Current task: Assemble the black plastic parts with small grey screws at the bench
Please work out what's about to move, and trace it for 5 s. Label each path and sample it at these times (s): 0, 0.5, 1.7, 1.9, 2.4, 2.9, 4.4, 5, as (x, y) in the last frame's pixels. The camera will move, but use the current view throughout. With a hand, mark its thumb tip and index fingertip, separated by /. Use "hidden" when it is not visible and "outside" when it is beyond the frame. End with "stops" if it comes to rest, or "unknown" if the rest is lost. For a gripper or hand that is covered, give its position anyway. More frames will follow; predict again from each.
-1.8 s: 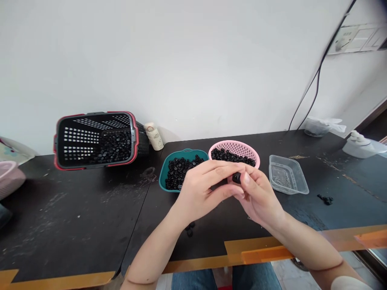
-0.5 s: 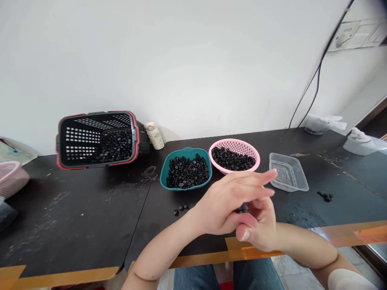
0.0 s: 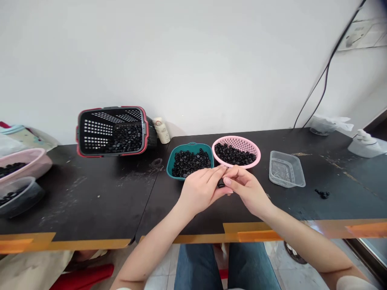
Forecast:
round black plastic assembly: (221, 183) hidden hidden (219, 235) (208, 219) (200, 208) hidden hidden
small black plastic cap: hidden hidden hidden hidden hidden hidden (232, 186) (223, 180)
small grey screw: hidden hidden hidden hidden hidden hidden (243, 184) (223, 178)
left hand: (232, 193)/(226, 174) (212, 217)/(212, 234) (216, 226)/(210, 242) (216, 235)/(211, 250) (214, 241)/(213, 260) (187, 169)/(186, 171) (234, 190)/(234, 185) (225, 183)/(223, 179)
right hand: (225, 181)/(227, 183) (210, 227)/(210, 225) (215, 232)/(214, 226) (216, 241)/(214, 230) (214, 248)/(211, 243) (201, 212)/(198, 204) (247, 185)/(243, 184) (226, 178)/(225, 179)

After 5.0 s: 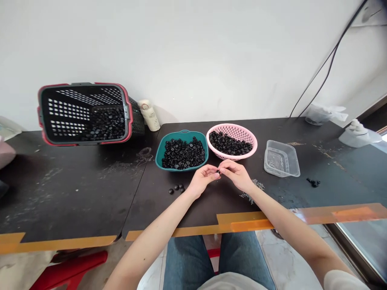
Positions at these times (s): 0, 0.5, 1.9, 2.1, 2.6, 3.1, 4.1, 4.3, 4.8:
round black plastic housing: hidden hidden hidden (247, 150) (224, 172) (220, 174) (219, 170) stops
left hand: (220, 175)/(218, 171) (219, 174)/(220, 176) (223, 176)/(224, 175) (222, 177)/(224, 174) (220, 178)/(220, 177) (219, 176)/(219, 176) (215, 170)/(218, 174) stops
right hand: (222, 170)/(220, 171) (221, 173)/(219, 174) (248, 153)/(245, 151) (248, 150)/(246, 148) (226, 175)/(226, 170) (223, 179)/(223, 170) (222, 172)/(223, 171) stops

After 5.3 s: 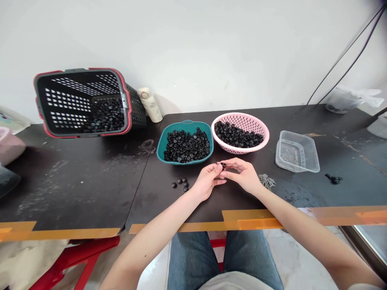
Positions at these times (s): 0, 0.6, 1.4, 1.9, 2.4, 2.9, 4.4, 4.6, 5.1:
left hand: (222, 165)/(222, 171) (222, 164)/(224, 171) (223, 166)/(227, 174) (227, 171)/(225, 176) stops
right hand: (222, 176)/(222, 164) (225, 174)/(224, 164) (229, 170)/(227, 164) (230, 169)/(227, 162) (229, 169)/(225, 164) (232, 168)/(229, 162) (231, 168)/(229, 164) (231, 168)/(230, 165) (231, 168)/(235, 170)

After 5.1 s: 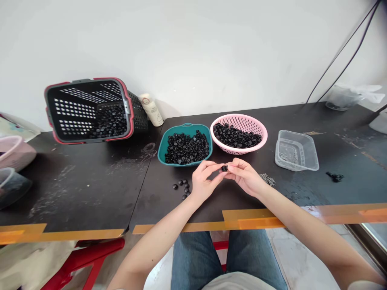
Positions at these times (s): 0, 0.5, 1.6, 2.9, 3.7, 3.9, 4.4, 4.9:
small black plastic cap: (224, 168) (224, 168) (224, 169) (223, 168) (216, 174) (211, 188) hidden hidden
round black plastic housing: (225, 168) (224, 168) (224, 169) (224, 168) (216, 174) (211, 188) hidden hidden
left hand: (224, 174)/(224, 165) (225, 173)/(226, 163) (224, 174)/(227, 166) (224, 173)/(225, 167) (191, 154)/(191, 152) (193, 156)/(192, 158) (197, 160)/(196, 159) (225, 160)/(225, 157)
right hand: (229, 168)/(233, 170) (229, 167)/(233, 170) (227, 169)/(221, 170) (226, 167)/(221, 172) (217, 176)/(217, 179) (211, 190)/(210, 190) (200, 193)/(195, 184) (251, 195)/(251, 191)

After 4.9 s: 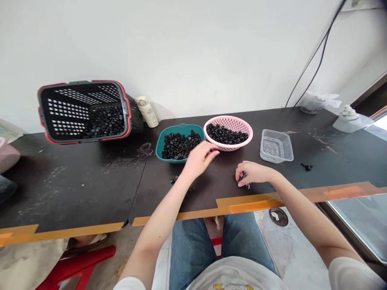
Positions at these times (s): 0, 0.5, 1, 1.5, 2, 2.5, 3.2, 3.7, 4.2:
small black plastic cap: hidden (225, 161) (226, 163) (226, 165) (227, 167) (221, 152) (221, 154) (222, 156) hidden
small grey screw: hidden hidden hidden hidden (246, 166) (223, 151) (223, 153) (223, 156) hidden
left hand: (217, 153)/(217, 150) (226, 160)/(225, 159) (226, 163)/(224, 164) (227, 171)/(226, 170) (229, 170)/(228, 167) (221, 156)/(220, 151) (221, 155)/(221, 153) (222, 155)/(223, 157) (223, 159)/(226, 158)
right hand: (240, 184)/(240, 181) (239, 177)/(240, 178) (242, 171)/(244, 174) (245, 170)/(242, 170) (247, 166)/(247, 166) (224, 156)/(225, 153) (225, 155)/(230, 154) (225, 158)/(231, 160) (225, 160)/(230, 160)

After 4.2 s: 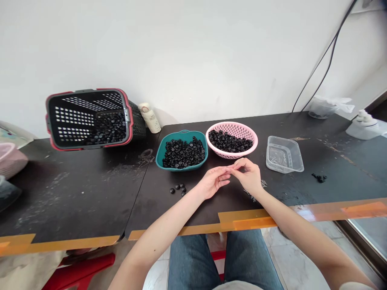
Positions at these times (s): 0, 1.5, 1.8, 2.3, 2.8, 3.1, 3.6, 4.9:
small black plastic cap: hidden (226, 166) (223, 165) (220, 160) (220, 160) (221, 161) (220, 161) (221, 165)
round black plastic housing: hidden (233, 154) (228, 156) (224, 157) (223, 159) (222, 160) (221, 160) (222, 165)
left hand: (226, 169)/(229, 168) (223, 166)/(224, 164) (221, 165)/(221, 162) (219, 165)/(217, 160) (220, 166)/(219, 160) (220, 166)/(218, 160) (220, 166)/(219, 161) (224, 170)/(224, 162)
right hand: (228, 171)/(234, 170) (233, 153)/(235, 154) (230, 155)/(228, 154) (227, 161)/(225, 154) (225, 163)/(223, 156) (224, 164)/(222, 156) (223, 164)/(222, 157) (224, 164)/(221, 167)

